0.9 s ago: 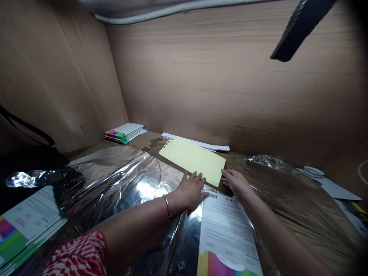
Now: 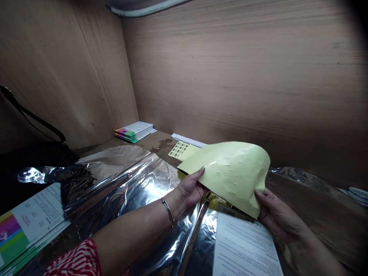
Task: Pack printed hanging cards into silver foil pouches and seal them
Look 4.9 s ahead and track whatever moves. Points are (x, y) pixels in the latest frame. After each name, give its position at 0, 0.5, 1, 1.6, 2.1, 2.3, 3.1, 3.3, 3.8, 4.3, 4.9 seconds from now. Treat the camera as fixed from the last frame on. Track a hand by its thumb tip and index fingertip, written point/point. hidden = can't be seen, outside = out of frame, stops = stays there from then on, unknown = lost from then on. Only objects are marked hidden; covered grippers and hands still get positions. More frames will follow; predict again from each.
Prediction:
yellow sticker backing sheet: (229, 173) (216, 166) (204, 164) (204, 170) (208, 170) (207, 170) (206, 170) (207, 170) (211, 174) (208, 172) (208, 172)
left hand: (204, 168)/(207, 165) (208, 171)/(212, 171) (207, 173)/(210, 170) (208, 174)/(210, 171) (209, 175)/(212, 173) (209, 176)/(212, 173) (209, 175)/(212, 173) (210, 175)/(212, 173) (209, 170)/(211, 169) (225, 209)/(223, 212) outside
right hand: (252, 192)/(249, 186) (249, 186)/(249, 184) (215, 185)/(211, 181) (218, 172)/(216, 170) (220, 173)/(219, 173) (220, 174)/(217, 171) (218, 174)/(217, 171) (220, 174)/(220, 174) (236, 172)/(237, 174) (262, 225)/(259, 228) outside

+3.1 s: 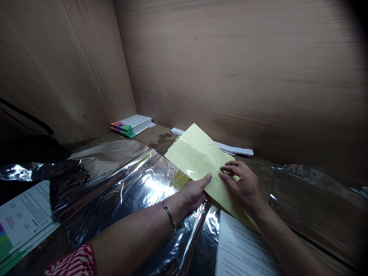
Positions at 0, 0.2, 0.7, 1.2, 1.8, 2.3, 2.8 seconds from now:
left hand: (212, 173)/(214, 170) (213, 173)/(214, 171) (212, 168)/(214, 166) (232, 215)/(228, 215) outside outside outside
right hand: (222, 172)/(220, 169) (224, 171)/(223, 172) (243, 170)/(243, 172) (277, 236)/(271, 236) outside outside outside

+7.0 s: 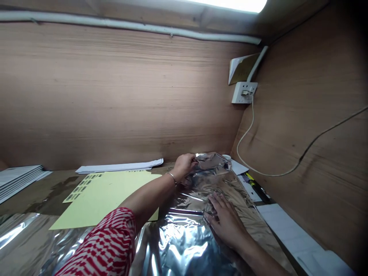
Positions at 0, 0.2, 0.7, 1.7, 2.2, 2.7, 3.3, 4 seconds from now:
silver foil sheet: (204, 207) (206, 211) (212, 223) (222, 247) (234, 268) outside outside outside
left hand: (197, 164)/(195, 162) (205, 182)/(203, 182) (209, 203)/(208, 205) (209, 181)/(210, 174) (214, 192)/(217, 182) (179, 228)/(178, 210) (178, 235)/(177, 211) (178, 242)/(180, 230)
right hand: (208, 210)/(210, 196) (230, 181)/(224, 184) (227, 193)/(217, 180) outside unknown

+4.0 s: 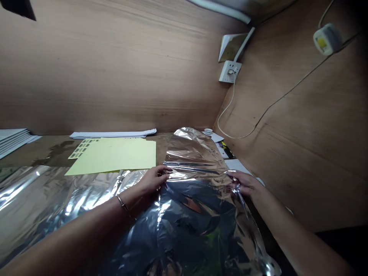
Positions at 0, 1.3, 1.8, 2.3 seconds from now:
silver foil sheet: (198, 222) (182, 219) (153, 221) (153, 221)
left hand: (172, 174)/(172, 171) (183, 212)/(183, 187) (146, 221)/(155, 200) (76, 207)/(86, 186)
right hand: (224, 169)/(224, 174) (200, 206)/(202, 186) (201, 215)/(201, 194) (149, 199)/(150, 181)

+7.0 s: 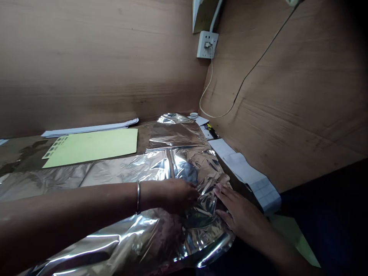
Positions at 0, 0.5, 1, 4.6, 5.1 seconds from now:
silver foil sheet: (144, 207) (148, 199) (147, 198) (147, 194) (152, 209)
left hand: (195, 205)/(203, 198) (205, 215)/(208, 188) unknown
right hand: (218, 209)/(213, 190) (218, 151)/(216, 155) (207, 140)/(204, 146) unknown

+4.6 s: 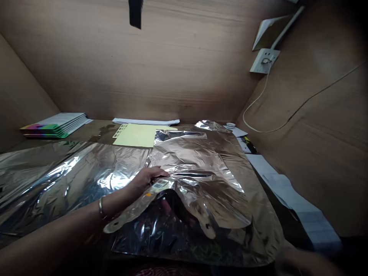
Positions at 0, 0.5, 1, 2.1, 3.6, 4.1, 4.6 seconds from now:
silver foil sheet: (193, 184) (194, 198) (187, 169) (188, 169) (186, 181) (179, 192) (189, 193)
left hand: (167, 184)/(169, 181) (154, 203)/(163, 198) (157, 175)/(156, 174) (198, 190)/(200, 178) (184, 222)/(187, 216) (143, 205)/(154, 188) (148, 214)/(166, 195)

